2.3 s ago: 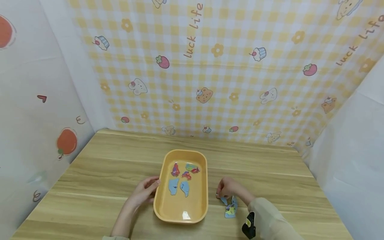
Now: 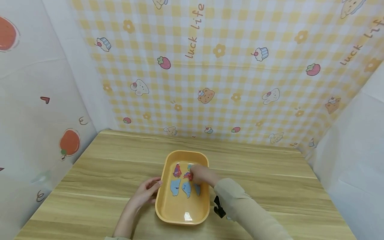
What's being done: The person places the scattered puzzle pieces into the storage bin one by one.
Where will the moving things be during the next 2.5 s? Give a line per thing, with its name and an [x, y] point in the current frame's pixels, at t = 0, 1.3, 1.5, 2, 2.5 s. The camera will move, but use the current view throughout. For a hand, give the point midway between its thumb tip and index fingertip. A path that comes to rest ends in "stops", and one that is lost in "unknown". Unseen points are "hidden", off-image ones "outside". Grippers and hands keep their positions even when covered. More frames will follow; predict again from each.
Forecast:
right hand: [192, 180] [228, 202] [228, 204] [227, 204] [226, 199]

